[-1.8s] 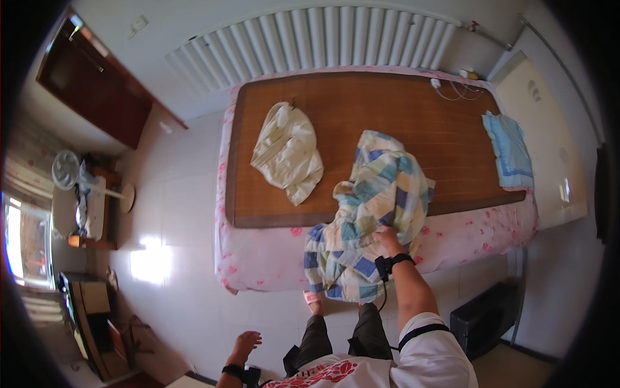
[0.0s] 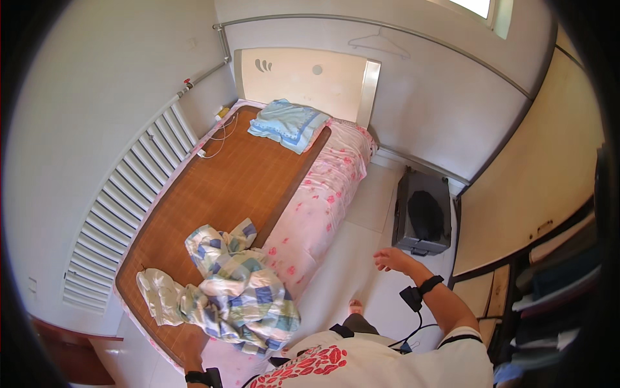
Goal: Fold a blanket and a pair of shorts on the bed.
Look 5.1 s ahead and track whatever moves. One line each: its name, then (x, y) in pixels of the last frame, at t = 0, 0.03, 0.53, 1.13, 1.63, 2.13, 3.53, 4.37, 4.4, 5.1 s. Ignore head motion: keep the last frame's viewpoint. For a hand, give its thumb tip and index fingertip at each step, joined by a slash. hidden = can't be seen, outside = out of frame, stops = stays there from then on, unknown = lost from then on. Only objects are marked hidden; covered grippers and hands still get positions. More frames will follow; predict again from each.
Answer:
sliding window pane: (471, 6) (471, 6) (471, 6) (471, 6) (471, 6) (471, 6) outside outside stops
left hand: (199, 331)/(197, 328) (203, 331)/(201, 328) (276, 228)/(276, 231) (353, 67)/(350, 64) (380, 27)/(376, 17) (389, 32)/(386, 24) (389, 36)/(386, 29) (388, 38)/(388, 25) (387, 37)/(387, 24) (408, 32)/(407, 26)
right hand: (379, 261)/(376, 260) (384, 256)/(381, 255) (444, 148)/(440, 148) (451, 53)/(449, 53) (438, 5)/(437, 4) outside outside (471, 22)/(474, 24) (472, 28)/(474, 29) (463, 256)/(460, 258)

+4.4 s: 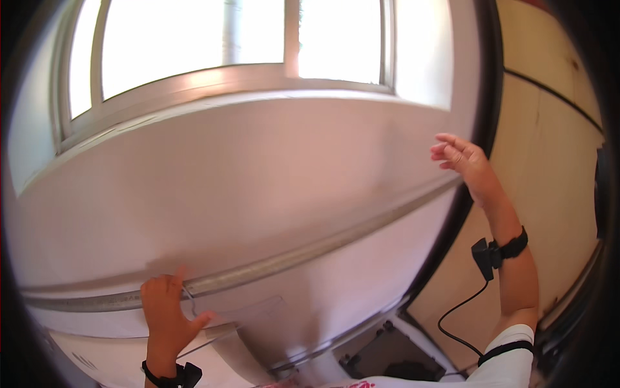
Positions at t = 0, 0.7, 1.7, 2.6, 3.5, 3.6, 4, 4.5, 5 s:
left hand: (218, 320)/(190, 274) (269, 287)/(255, 265) outside unknown
right hand: (449, 149)/(439, 142) outside unknown

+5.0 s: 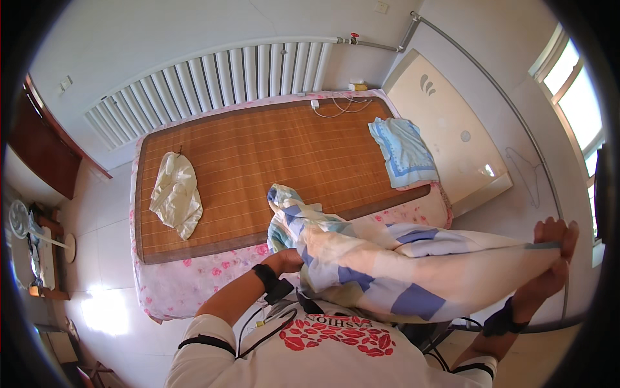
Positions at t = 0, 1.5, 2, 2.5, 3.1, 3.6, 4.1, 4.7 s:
blue and green checkered blanket: (387, 262) (195, 300) (202, 336) (196, 323) (278, 118) (281, 218) (280, 223) (270, 229)
right hand: (554, 254)/(561, 243) (332, 231)/(326, 224) (307, 273)/(293, 256) (343, 220)/(343, 220) (538, 146)/(537, 142) (467, 228)/(464, 227) (466, 206)/(465, 203) (428, 152)/(430, 145)

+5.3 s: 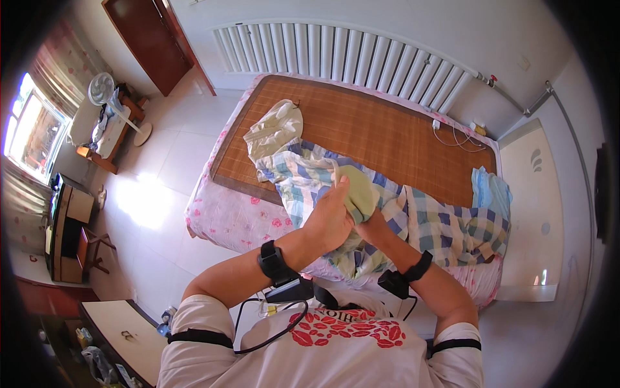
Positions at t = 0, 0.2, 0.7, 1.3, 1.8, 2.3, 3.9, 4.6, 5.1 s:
blue and green checkered blanket: (373, 209) (372, 207) (395, 212) (362, 215) (355, 219) (369, 224) (558, 70) (484, 270) (407, 215)
left hand: (346, 183)/(361, 181) (339, 191)/(348, 186) (332, 256)/(337, 238) (147, 185)/(123, 158) (96, 170)/(80, 152) (89, 157)/(76, 141) unknown
right hand: (346, 217)/(345, 201) (362, 229)/(355, 216) (338, 219)/(328, 209) (400, 265)/(397, 268) (406, 245)/(392, 247) (413, 245)/(406, 241) unknown

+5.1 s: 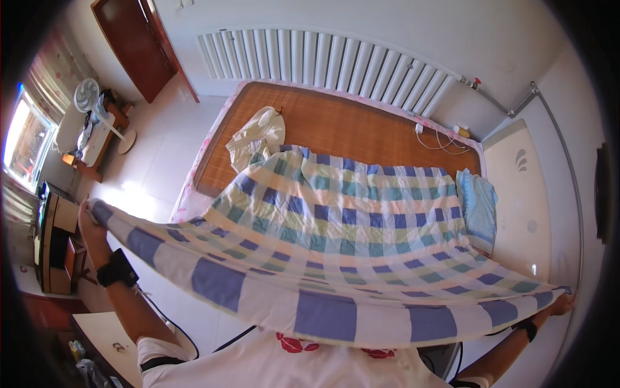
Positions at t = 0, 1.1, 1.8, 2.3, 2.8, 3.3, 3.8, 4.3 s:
blue and green checkered blanket: (334, 247) (342, 212) (416, 221) (414, 221) (411, 219) (409, 215) (410, 212) (407, 207)
left hand: (88, 200)/(93, 200) (258, 178)/(261, 177) (404, 215)/(402, 210) (403, 208)/(401, 198) (393, 189)/(395, 191) (360, 206)/(355, 195) (366, 254)/(370, 245) (369, 195)/(364, 186)
right hand: (571, 299)/(576, 288) (462, 220)/(462, 214) (432, 259)/(431, 258) (410, 274)/(406, 278) (408, 267)/(401, 270) (434, 266)/(429, 268) (456, 258)/(451, 253) (491, 209)/(488, 206)

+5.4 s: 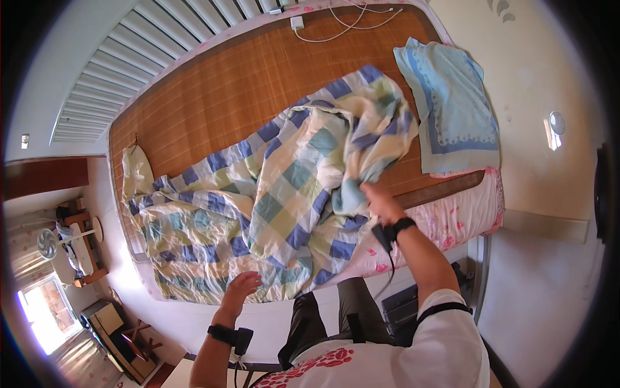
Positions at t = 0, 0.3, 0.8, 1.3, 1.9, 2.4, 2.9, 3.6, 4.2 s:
blue and green checkered blanket: (281, 199) (248, 225) (240, 229) (235, 229) (186, 283) (162, 312) (172, 321) (164, 336) (160, 353)
left hand: (251, 279)/(254, 275) (287, 289)/(278, 266) (265, 288)/(254, 275) (261, 277)/(259, 270) (212, 305)/(209, 286) (200, 315)/(198, 294) (128, 331)/(125, 311) (180, 321)/(178, 303) (165, 333)/(151, 314)
right hand: (366, 194)/(364, 187) (295, 299)/(290, 294) (352, 199)/(354, 185) (353, 250)/(357, 243) (257, 275)/(254, 264) (208, 327)/(192, 298) (255, 269)/(252, 259) (174, 318)/(180, 307) (182, 353)/(151, 328)

